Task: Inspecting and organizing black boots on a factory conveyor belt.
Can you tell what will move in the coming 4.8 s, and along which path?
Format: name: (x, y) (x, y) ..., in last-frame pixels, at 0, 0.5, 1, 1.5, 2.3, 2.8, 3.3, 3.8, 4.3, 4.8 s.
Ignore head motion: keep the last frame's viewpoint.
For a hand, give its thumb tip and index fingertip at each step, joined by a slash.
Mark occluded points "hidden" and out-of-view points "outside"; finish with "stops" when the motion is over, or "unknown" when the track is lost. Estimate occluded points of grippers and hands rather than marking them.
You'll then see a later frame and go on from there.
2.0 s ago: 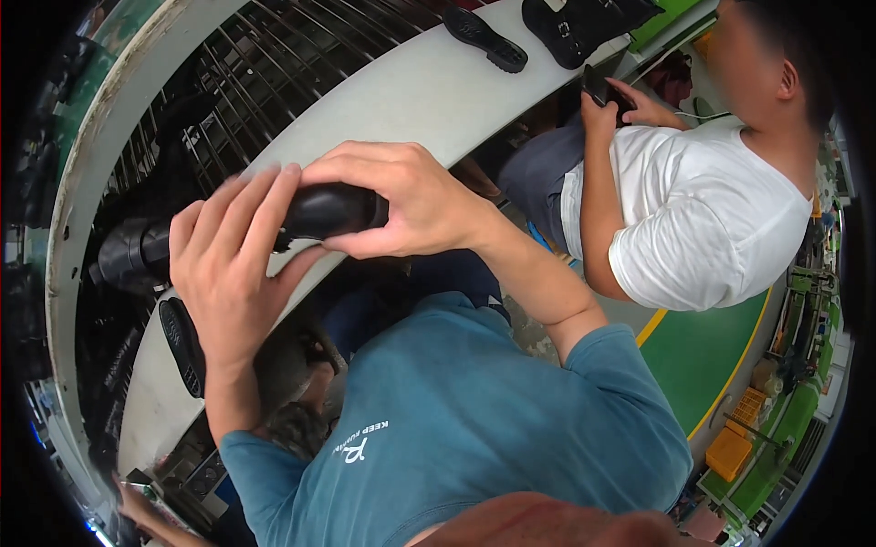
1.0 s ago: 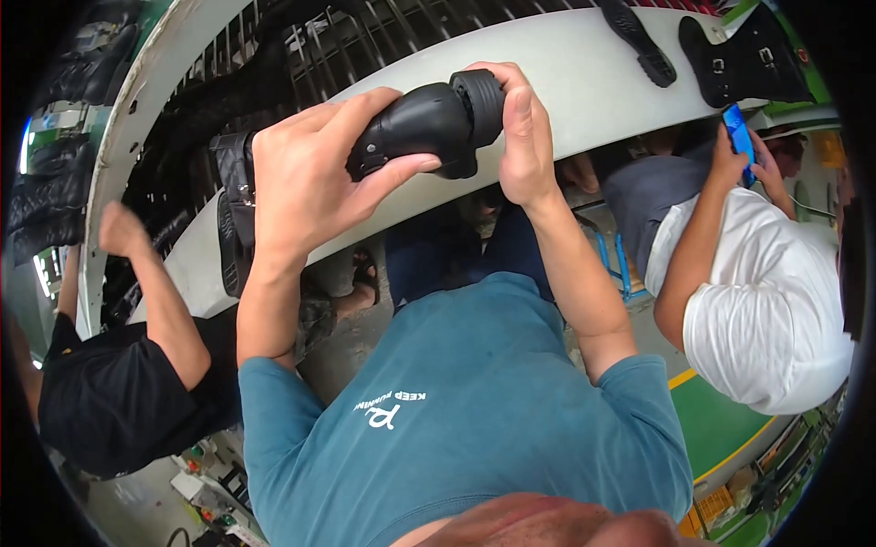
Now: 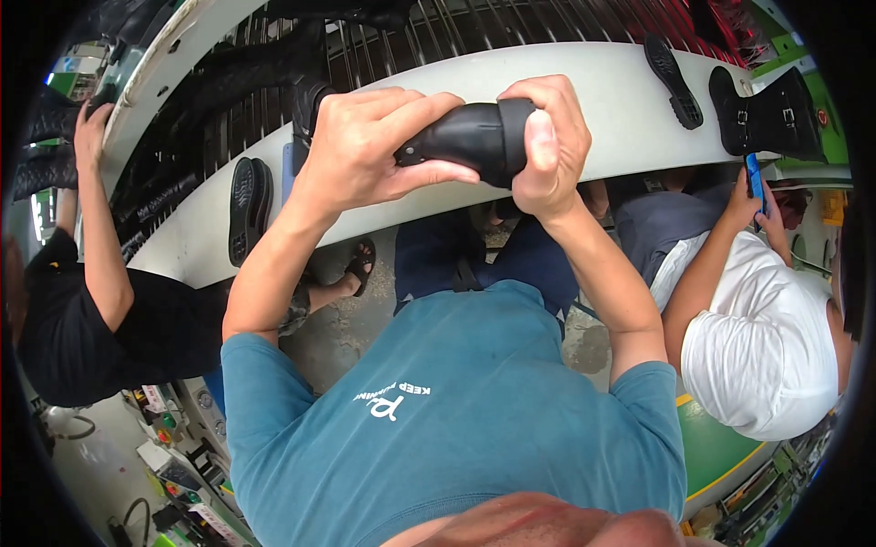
black quilted buckle boot: (431, 137) (430, 149) (471, 117) (482, 115) (413, 171) (413, 165) (413, 154) (428, 152) (429, 157) (448, 134)
left hand: (464, 179)/(456, 106) (453, 187)/(445, 118) (499, 149)/(484, 79) (521, 150)/(509, 82) (421, 221)/(410, 173) (437, 227)/(405, 172) (434, 212)/(361, 164) (435, 210)/(411, 174) (429, 209)/(409, 183) (444, 236)/(424, 220)
right hand: (530, 120)/(506, 97) (447, 178)/(491, 91) (590, 65)/(532, 69) (584, 89)/(553, 74) (467, 216)/(459, 194) (470, 210)/(474, 132) (447, 211)/(419, 148) (447, 203)/(437, 187) (448, 212)/(448, 163) (457, 156)/(472, 114)

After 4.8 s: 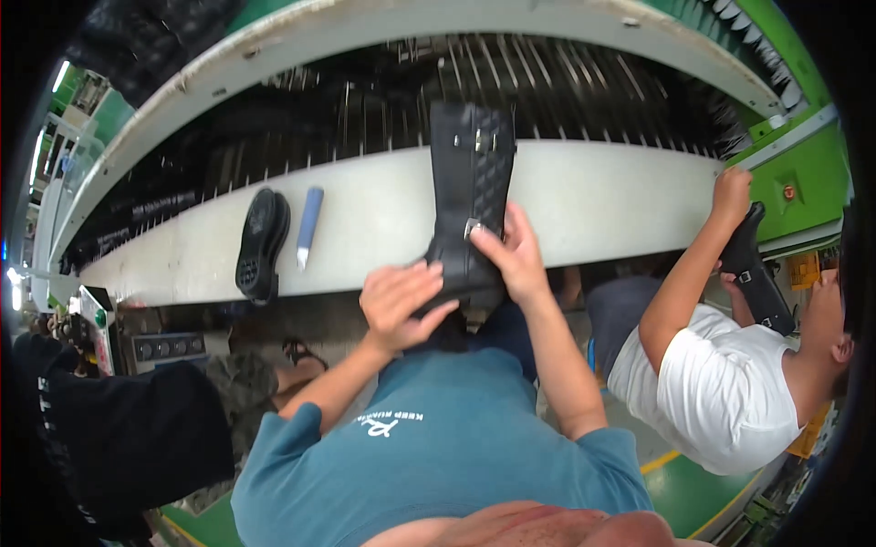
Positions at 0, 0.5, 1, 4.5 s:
black quilted buckle boot: (468, 212) (606, 135) outside hidden
stacked black rubber soles: (261, 245) (261, 245) (261, 245) (321, 229)
left hand: (449, 301)/(438, 283) (397, 249)/(367, 216) (417, 240)/(409, 228) (331, 265)/(301, 247)
right hand: (474, 232)/(488, 197) (589, 178)/(614, 135) outside outside

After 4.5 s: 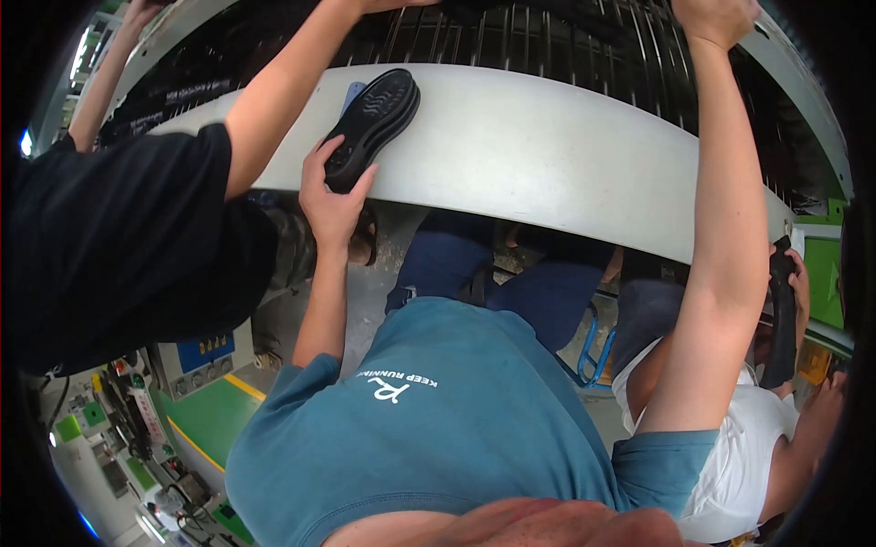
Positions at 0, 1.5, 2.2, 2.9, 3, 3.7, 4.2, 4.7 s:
left hand: (371, 166)/(342, 140) (518, 455)/(553, 475) (479, 453)/(493, 449) (470, 491)/(513, 498) (476, 483)/(502, 484) (440, 465)/(436, 478) (347, 457)/(323, 495) (305, 448)/(322, 415)

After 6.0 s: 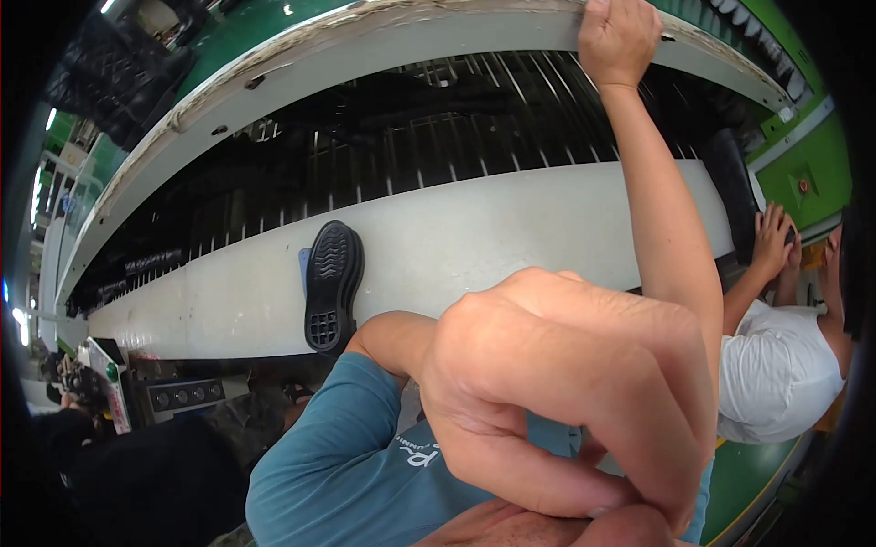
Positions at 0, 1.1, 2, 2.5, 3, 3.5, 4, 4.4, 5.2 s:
right hand: outside (613, 2)/outside outside outside (493, 144)/(498, 118) (495, 144)/(496, 124) stops

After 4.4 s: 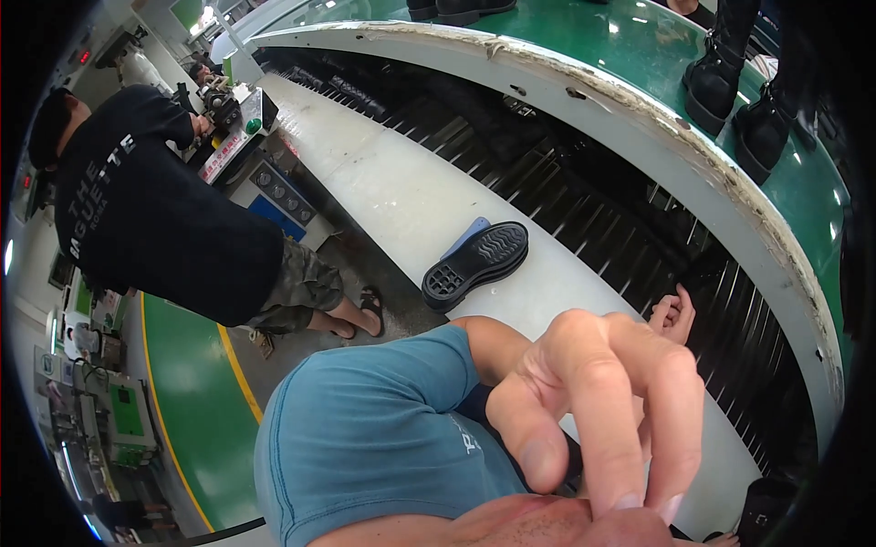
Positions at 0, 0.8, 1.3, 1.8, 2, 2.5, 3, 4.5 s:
stacked black rubber soles: (475, 265) (475, 265) (484, 258) (493, 262) (470, 250) (492, 235) (465, 233) (484, 280)
right hand: (668, 298)/(677, 285) (670, 298)/(681, 285) (671, 300)/(681, 286) (662, 305)/(670, 290) (565, 360)/(584, 279) outside unknown

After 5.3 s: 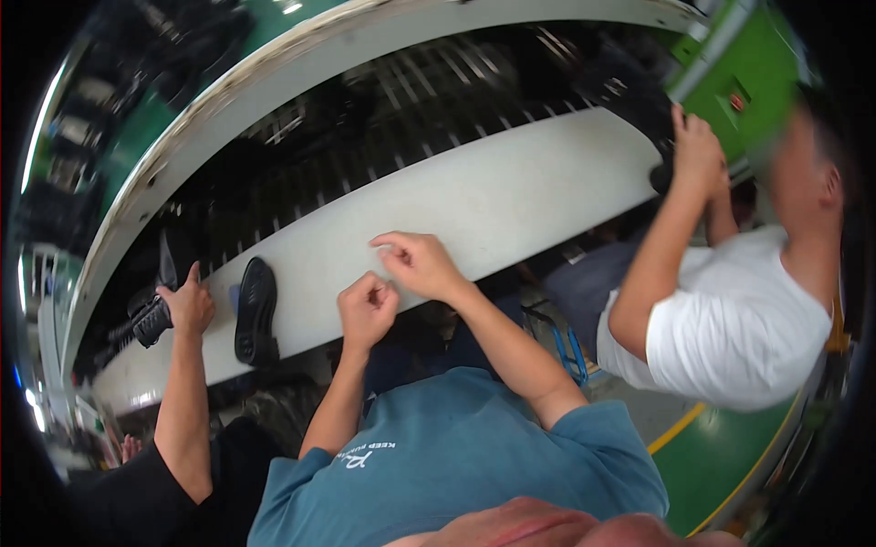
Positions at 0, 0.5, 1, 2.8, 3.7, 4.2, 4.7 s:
left hand: (388, 286)/(377, 298) (392, 281)/(379, 294) (399, 283)/(386, 299) (424, 277)/(401, 255) (374, 223)/(357, 211) (388, 234)/(355, 211) (388, 236)/(357, 212)
right hand: (387, 254)/(377, 241) (384, 257)/(378, 250) (433, 41)/(422, 37) outside (468, 84)/(461, 84) (572, 115)/(571, 101) (598, 113)/(597, 110)

